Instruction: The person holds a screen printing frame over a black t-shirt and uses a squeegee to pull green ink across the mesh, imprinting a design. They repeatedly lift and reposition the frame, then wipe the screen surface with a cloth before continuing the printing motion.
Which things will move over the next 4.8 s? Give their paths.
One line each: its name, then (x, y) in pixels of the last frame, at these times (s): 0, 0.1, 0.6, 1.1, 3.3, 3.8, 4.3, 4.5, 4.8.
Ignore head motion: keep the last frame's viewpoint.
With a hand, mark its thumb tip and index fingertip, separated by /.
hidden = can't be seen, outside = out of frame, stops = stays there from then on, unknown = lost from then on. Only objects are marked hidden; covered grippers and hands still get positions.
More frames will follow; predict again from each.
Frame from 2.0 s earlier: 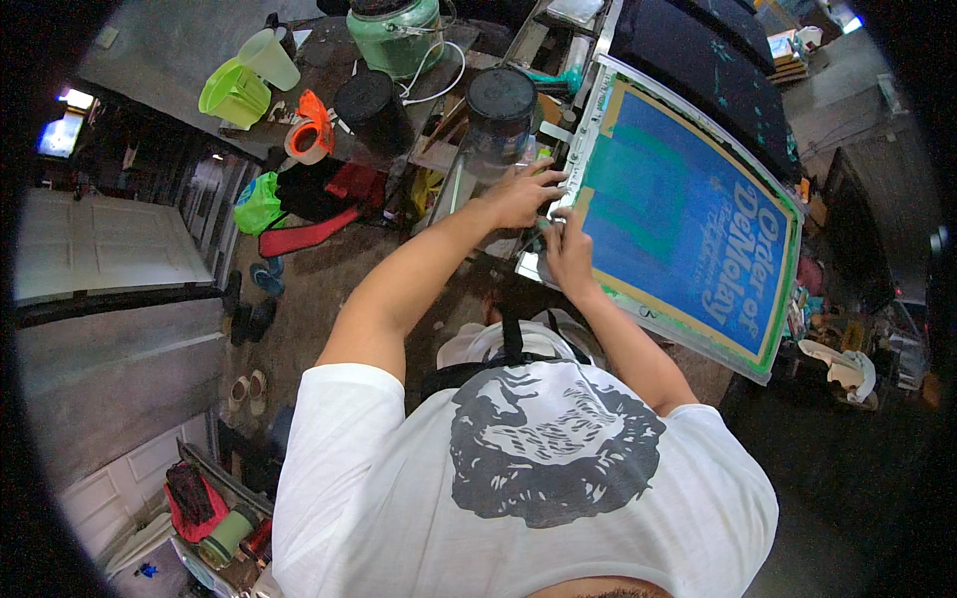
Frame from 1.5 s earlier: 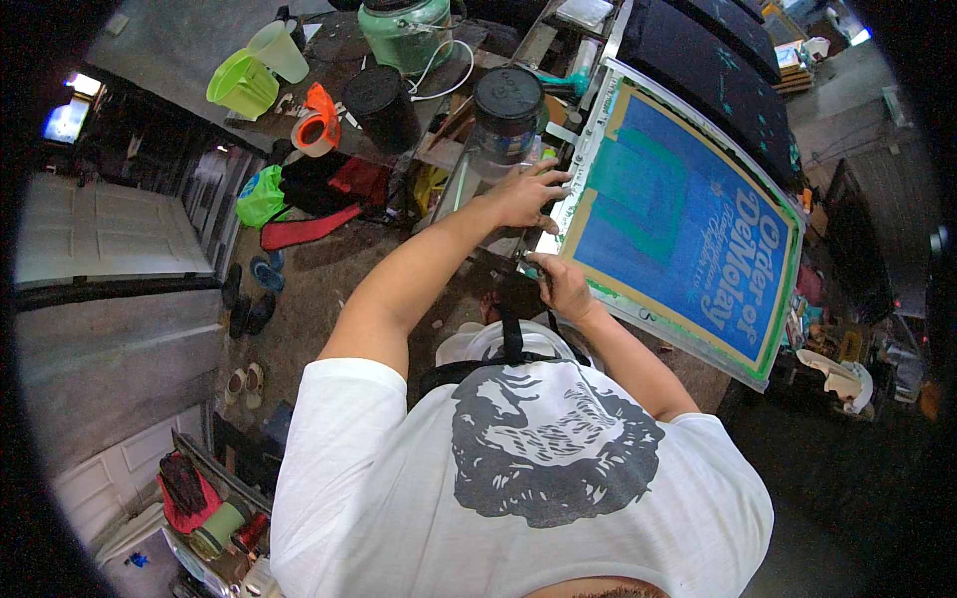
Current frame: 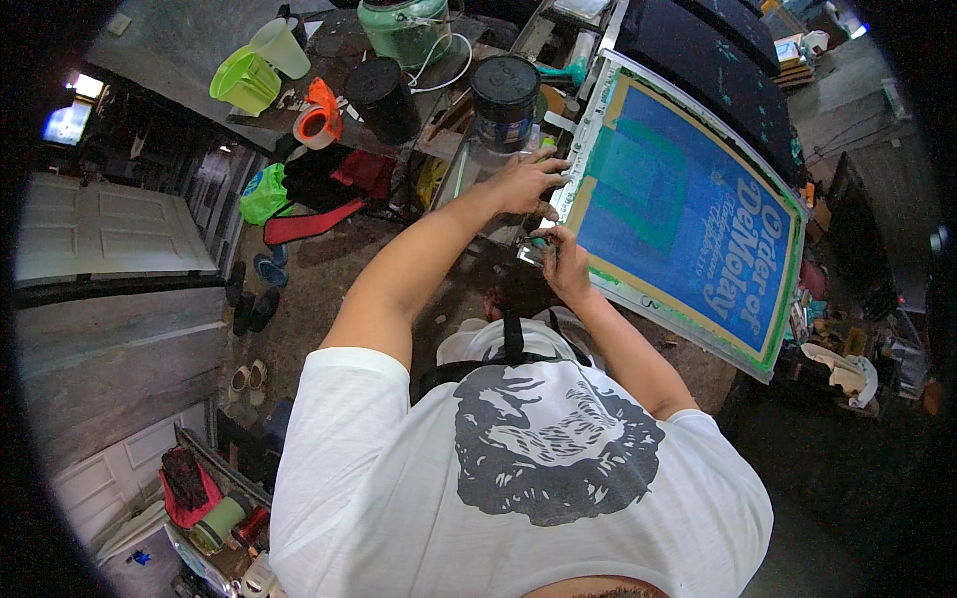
aluminum screen printing frame with blue mesh: (685, 215) (684, 215) (685, 215) (693, 207) (690, 182) (691, 183) (686, 175) stops
small green-stained metal wrench: (538, 241) (537, 241) (551, 215) (617, 190) (612, 43) (605, 53) (604, 65) (610, 51) (605, 61)
left hand: (551, 218)/(567, 180) (550, 215)/(567, 180) (545, 205)/(565, 181) (549, 217)/(565, 181) (599, 140)/(594, 122) (602, 141)/(595, 127) (601, 138)/(596, 119) stops
right hand: (543, 245)/(548, 229) (543, 239)/(549, 224) (548, 217)/(557, 202) (621, 184)/(632, 179) (609, 40)/(615, 36) (613, 54)/(618, 42) (609, 68)/(610, 53) (615, 51)/(619, 39) (609, 66)/(608, 50)

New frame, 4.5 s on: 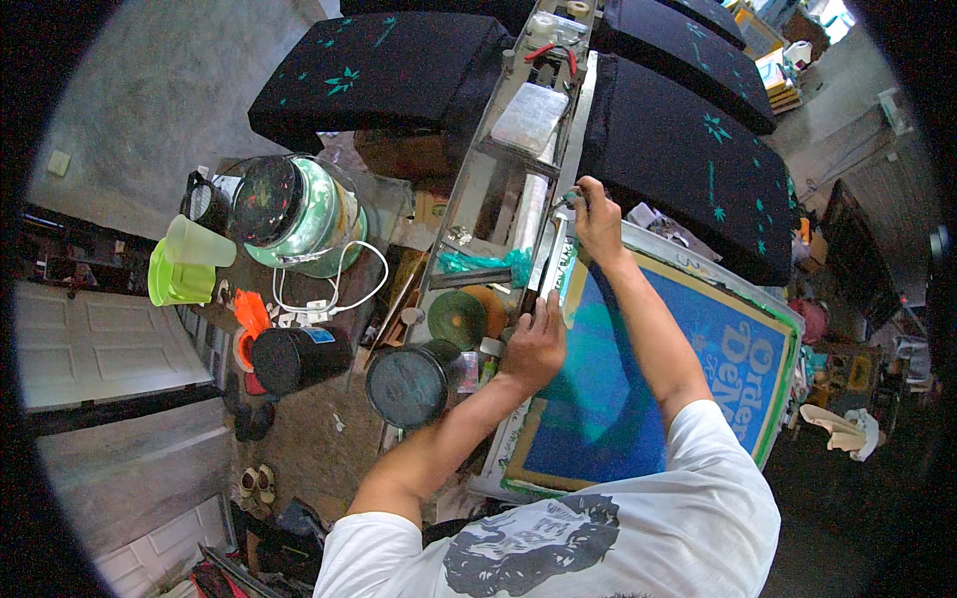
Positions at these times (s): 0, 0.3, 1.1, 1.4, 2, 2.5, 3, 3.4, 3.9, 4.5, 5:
small green-stained metal wrench: (568, 200) (561, 219) (567, 172) (560, 175) (568, 222) (556, 237) (562, 226) (574, 182) (571, 170) (560, 233) (557, 238)
right hand: (575, 197)/(580, 180) (567, 222)/(564, 203) (568, 167)/(572, 163) (562, 166)/(570, 169) (574, 220)/(577, 203) (563, 243)/(561, 228) (567, 226)/(564, 206) (574, 180)/(580, 166) (573, 161)/(575, 156) (566, 240)/(566, 221) (564, 246)/(560, 228)

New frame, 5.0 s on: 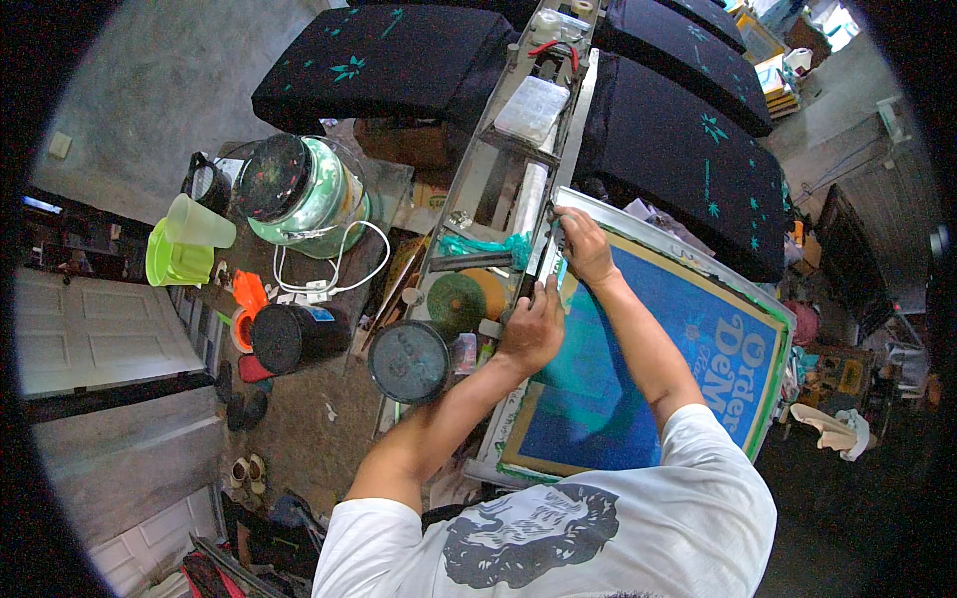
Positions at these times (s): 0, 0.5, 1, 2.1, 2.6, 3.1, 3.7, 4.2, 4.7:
small green-stained metal wrench: (556, 226) (574, 174) (564, 167) (559, 228) (576, 172) (570, 159) (560, 222) (560, 217) (570, 164)
right hand: (563, 233)/(560, 216) (575, 172)/(579, 157) (566, 158)/(572, 157) (566, 231)/(561, 213) (572, 169)/(577, 159) (571, 155)/(575, 148) (567, 226)/(563, 208) (565, 223)/(564, 205) (569, 164)/(574, 154)

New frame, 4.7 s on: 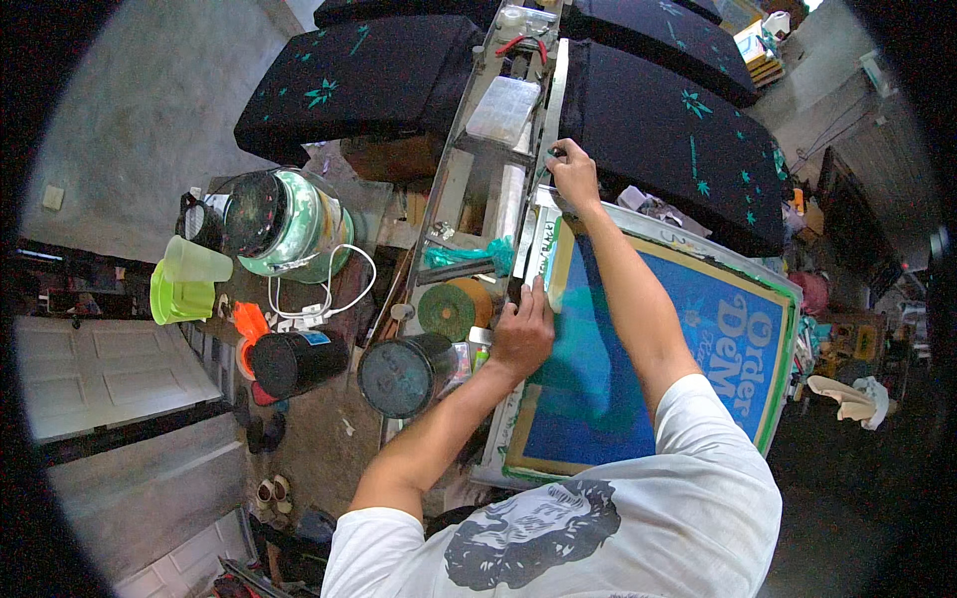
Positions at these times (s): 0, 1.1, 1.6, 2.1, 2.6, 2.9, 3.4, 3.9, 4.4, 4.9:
small green-stained metal wrench: (552, 160) (545, 209) (554, 172) (554, 165) (562, 147) (548, 192) (543, 198) (548, 178) (545, 162) (629, 250)
right hand: (550, 160)/(555, 149) (551, 204)/(549, 191) (555, 164)/(560, 151) (555, 157)/(562, 146) (567, 146)/(568, 131) (559, 187)/(560, 170) (555, 194)/(553, 177) (555, 175)/(558, 154) (551, 150)/(553, 140) (637, 229)/(630, 213)

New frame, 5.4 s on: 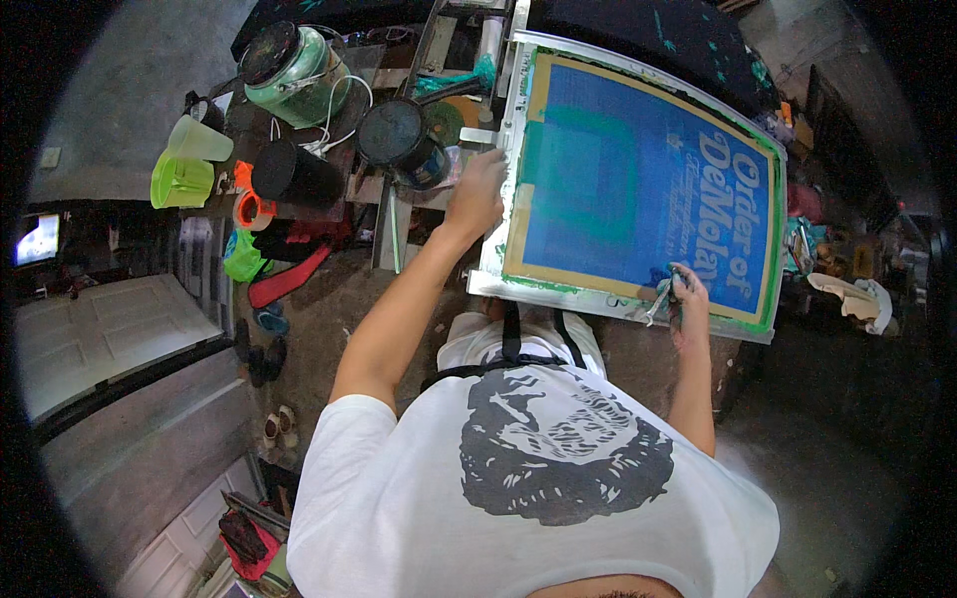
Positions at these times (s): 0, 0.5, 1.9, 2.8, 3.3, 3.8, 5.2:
aluminum screen printing frame with blue mesh: (646, 185) (655, 194) (733, 226) (733, 205) (688, 199) (707, 167) outside
small green-stained metal wrench: (662, 295) (625, 333) (817, 312) (785, 148) (745, 132) (767, 117) outside
left hand: (498, 183)/(505, 163) (500, 222)/(481, 176) (769, 312)/(770, 304) (744, 312)/(740, 311) (706, 351)/(711, 343) (727, 342)/(730, 334) (727, 38)/(730, 42)
right hand: (674, 279)/(669, 264) (642, 317)/(641, 299) (822, 306)/(823, 294) (785, 152)/(784, 153) (744, 134)/(742, 130) (765, 118)/(766, 118) outside

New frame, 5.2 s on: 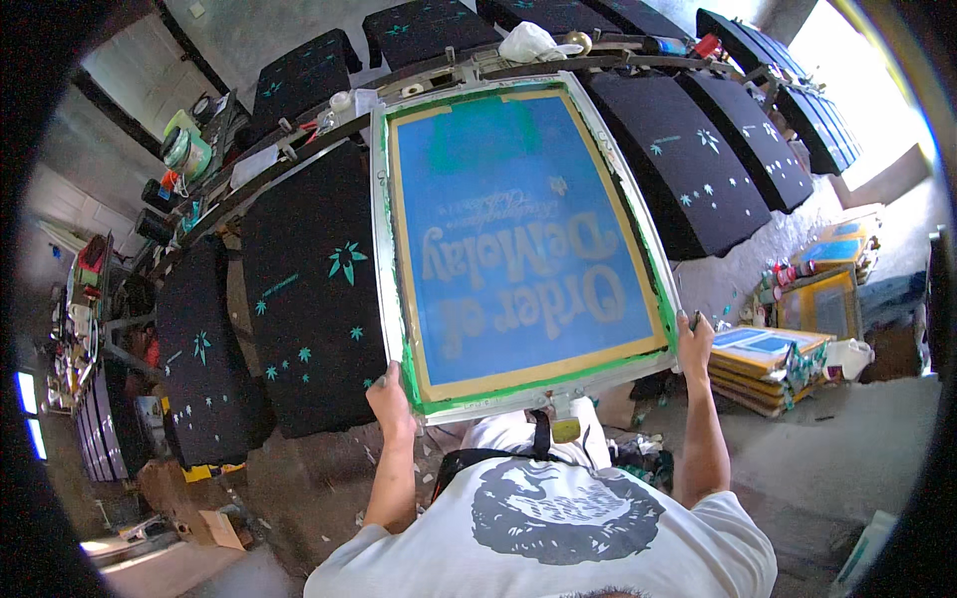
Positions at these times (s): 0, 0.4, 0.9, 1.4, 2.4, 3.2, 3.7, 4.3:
aluminum screen printing frame with blue mesh: (517, 236) (533, 211) (537, 204) (527, 208) stops
small green-stained metal wrench: (694, 323) (700, 286) (697, 270) (691, 272) (692, 269) (691, 269) (688, 270) (657, 168)
left hand: (391, 364)/(404, 375) (430, 361)/(442, 367) (446, 352)/(456, 368) (445, 357)/(451, 367) (443, 343)/(437, 334) (445, 341)/(441, 334) (444, 342)/(439, 334) (447, 322)/(430, 308)
right hand: (681, 313)/(689, 323) (690, 281)/(698, 292) (688, 267)/(696, 275) (682, 269)/(690, 278) (682, 270)/(694, 275) (682, 270)/(693, 276) (682, 272)/(691, 277) (657, 166)/(658, 161)

